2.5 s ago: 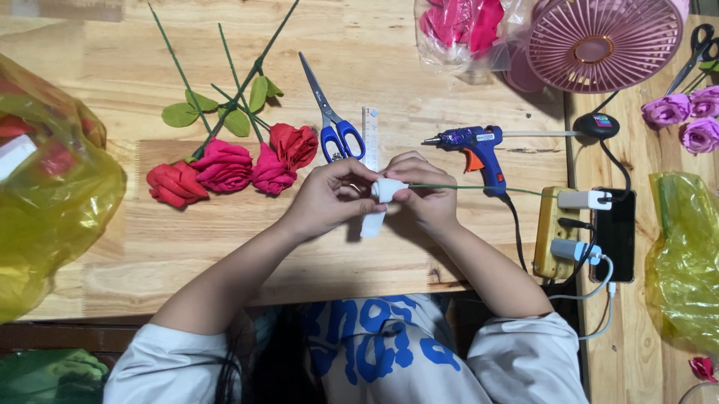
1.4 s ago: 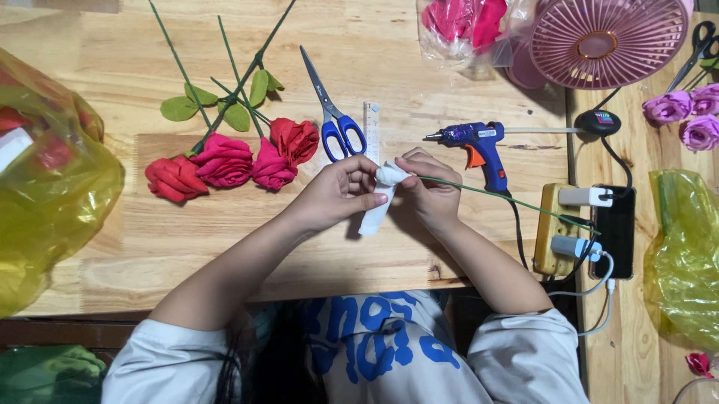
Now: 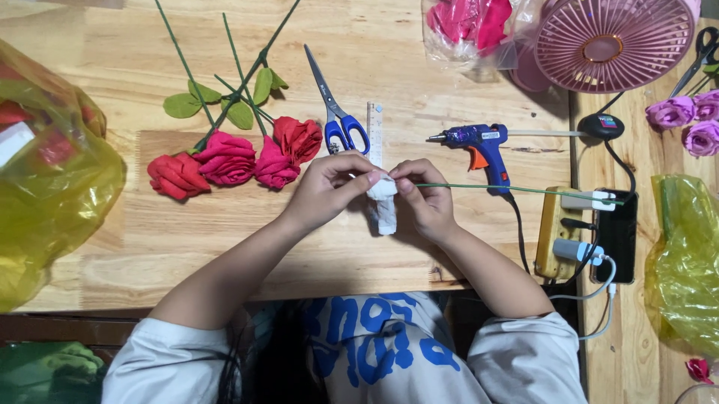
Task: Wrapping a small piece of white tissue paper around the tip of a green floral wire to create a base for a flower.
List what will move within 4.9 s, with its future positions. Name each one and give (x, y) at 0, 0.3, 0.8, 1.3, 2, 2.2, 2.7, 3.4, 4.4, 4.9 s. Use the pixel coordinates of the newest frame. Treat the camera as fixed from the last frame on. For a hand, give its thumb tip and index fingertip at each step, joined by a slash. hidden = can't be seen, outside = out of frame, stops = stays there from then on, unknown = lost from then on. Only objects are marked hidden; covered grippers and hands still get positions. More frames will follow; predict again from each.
green floral wire with white bud: (494, 187) (483, 177) (486, 172) (471, 167) (483, 168) (486, 168) (489, 200) (492, 212) (475, 253) (479, 191)
left hand: (378, 176)/(383, 176) (378, 174)/(381, 170) (375, 178)/(380, 173) (377, 178)/(379, 169) (371, 173)/(372, 174) (371, 173)/(371, 174) (373, 179)/(378, 180) (378, 189)/(384, 182) (370, 199)/(381, 181) (374, 173)/(375, 179)
right hand: (403, 179)/(395, 174) (402, 174)/(392, 170) (392, 175)/(381, 174) (394, 179)/(386, 170) (389, 178)/(379, 175) (391, 174)/(377, 174) (401, 190)/(379, 183) (420, 206)/(394, 192) (410, 230)/(390, 201) (415, 183)/(388, 175)

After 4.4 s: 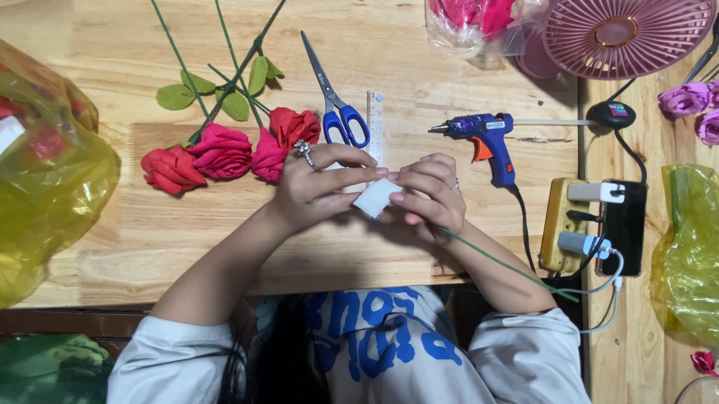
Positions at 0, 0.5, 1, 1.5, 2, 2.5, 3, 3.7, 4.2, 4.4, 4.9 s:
green floral wire with white bud: (477, 249) (482, 184) (475, 176) (488, 186) (487, 205) (489, 209) (467, 240) (481, 220) (491, 220) (486, 221) (494, 166)
white tissue paper: (376, 196) (380, 190) (376, 190) (375, 193) (370, 202) (370, 205) (364, 204) (368, 198) (366, 163) (367, 171) (385, 188)
left hand: (368, 194)/(380, 174) (373, 166)/(374, 172) (370, 160)/(375, 163) (377, 177)/(377, 151) (377, 173)/(375, 155) (376, 175)/(376, 159) (376, 168)/(378, 156) (380, 175)/(384, 151) (364, 164)/(362, 136) (370, 168)/(370, 139) (377, 177)/(387, 161)
right hand: (410, 225)/(389, 195) (416, 176)/(388, 167) (409, 167)/(390, 169) (403, 158)/(386, 170) (401, 171)/(386, 156) (402, 174)/(382, 159) (400, 183)/(383, 161) (403, 174)/(392, 158) (430, 168)/(427, 167) (411, 172)/(411, 170) (427, 159)/(423, 165)

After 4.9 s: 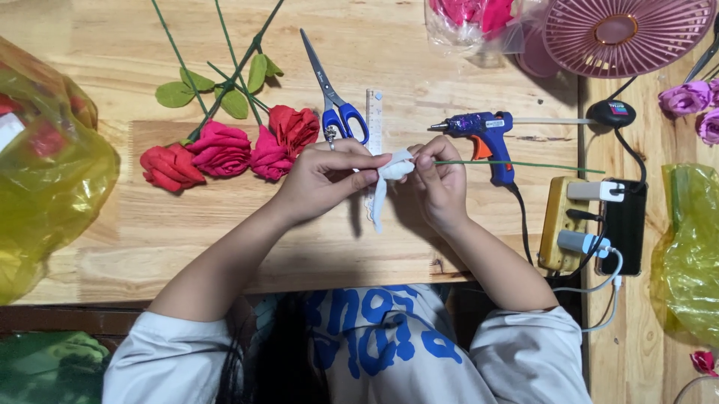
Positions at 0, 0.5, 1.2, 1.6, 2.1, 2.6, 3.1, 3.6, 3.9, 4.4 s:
green floral wire with white bud: (492, 163) (458, 180) (367, 351) (384, 366) (400, 382) (414, 395) (401, 386) (325, 332) (280, 300) (375, 166)
white tissue paper: (383, 185) (391, 221) (365, 347) (398, 400) outside (416, 387) (403, 377) (400, 355) (457, 277) (436, 222)
left hand: (375, 174)/(385, 158) (396, 239)/(397, 206) (389, 354)/(370, 332) (419, 333)/(438, 295) outside/(480, 397) (392, 376)/(416, 353) (409, 382)/(406, 366) (398, 354)/(389, 319) (200, 288)/(168, 251) (372, 177)/(384, 171)
right hand: (425, 156)/(421, 162) (407, 196)/(400, 197) (463, 378)/(443, 352) (388, 377)/(342, 320) outside outside/(369, 390) (405, 390)/(414, 359) (430, 351)/(416, 338) (487, 277)/(473, 268) (442, 223)/(434, 213)

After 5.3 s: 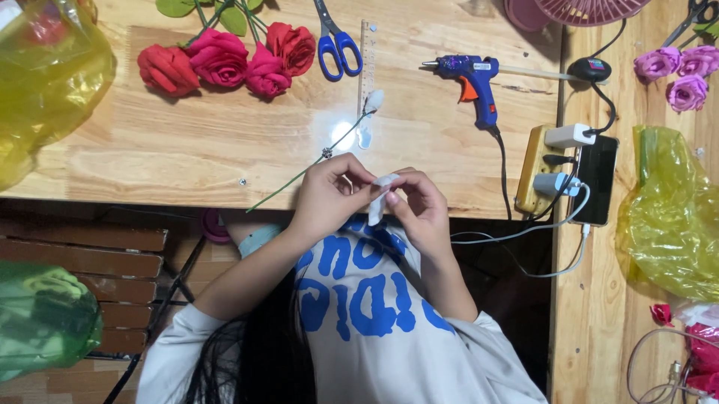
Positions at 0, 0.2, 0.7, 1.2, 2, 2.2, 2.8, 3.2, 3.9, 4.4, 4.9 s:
white tissue paper: (380, 199) (379, 205) (382, 201) (382, 183) (384, 196) (379, 197) (383, 196) (381, 189) (370, 184) (378, 191) (382, 185)
left hand: (381, 189)/(377, 179) (384, 195)/(376, 187) (381, 190)/(385, 176) (383, 191)/(377, 169) (377, 197)/(364, 165) (376, 201)/(366, 168) (368, 190)/(365, 163) (355, 179)/(351, 156) (331, 161)/(325, 146) (333, 176)/(357, 170) (343, 193)/(353, 158)
right hand: (386, 195)/(391, 184) (380, 196)/(389, 189) (385, 186)/(382, 185) (389, 185)/(390, 182) (387, 197)/(400, 189) (378, 215)/(390, 179) (382, 211)/(390, 176) (387, 195)/(392, 170) (403, 179)/(413, 172) (419, 168)/(432, 168) (428, 164)/(448, 161)

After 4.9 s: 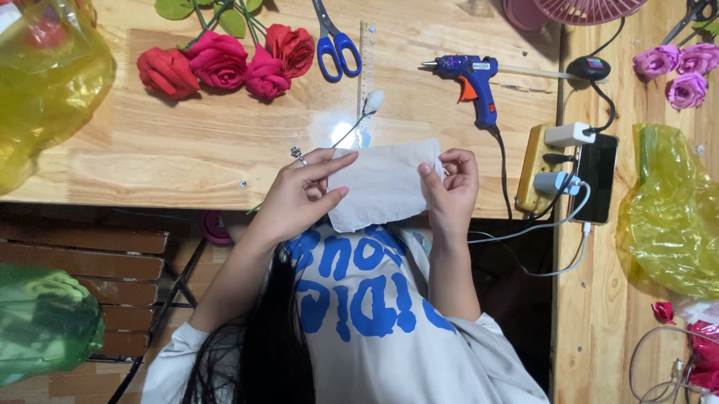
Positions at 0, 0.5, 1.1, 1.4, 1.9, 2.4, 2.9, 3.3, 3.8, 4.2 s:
white tissue paper: (382, 184) (382, 183) (381, 186) (398, 195) (390, 223) (383, 220) (373, 214) (379, 217) (376, 201) (372, 197)
left hand: (343, 192)/(353, 157) (336, 195)/(348, 156) (334, 189)/(344, 155) (389, 238)/(382, 147) (387, 229)/(383, 231) (374, 215)/(362, 225) (351, 185)/(352, 204) (349, 181)/(340, 213) (348, 182)/(331, 220) (349, 180)/(348, 196)
right hand: (428, 163)/(448, 160) (447, 157)/(461, 154) (443, 156)/(457, 152) (409, 193)/(415, 177) (422, 178)/(425, 168) (409, 168)/(405, 157) (413, 239)/(400, 219) (416, 223)/(410, 198) (420, 205)/(410, 196) (444, 182)/(403, 157)

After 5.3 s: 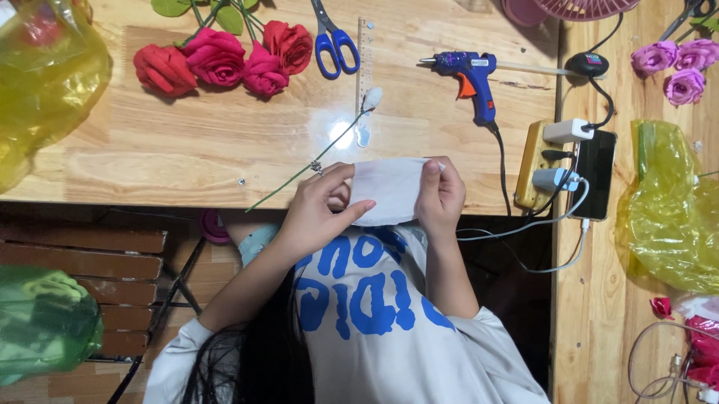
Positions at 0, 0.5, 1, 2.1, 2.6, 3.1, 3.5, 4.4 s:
green floral wire with white bud: (316, 160) (316, 160) (316, 160) (316, 160) (316, 160) (316, 160) (368, 102) (334, 194)
white tissue paper: (388, 190) (405, 175) hidden hidden (373, 254) (388, 191) (436, 175) (429, 239)
left hand: (367, 203)/(362, 175) outside outside/(650, 371) (399, 251)/(393, 229) (208, 174)/(214, 178) unknown
right hand: (437, 161)/(419, 174) (424, 155)/(416, 161) (346, 201)/(351, 193) (356, 253)/(348, 252) (350, 226)/(349, 226) (392, 158)/(392, 157) (455, 154)/(455, 150) (454, 186)/(436, 178)

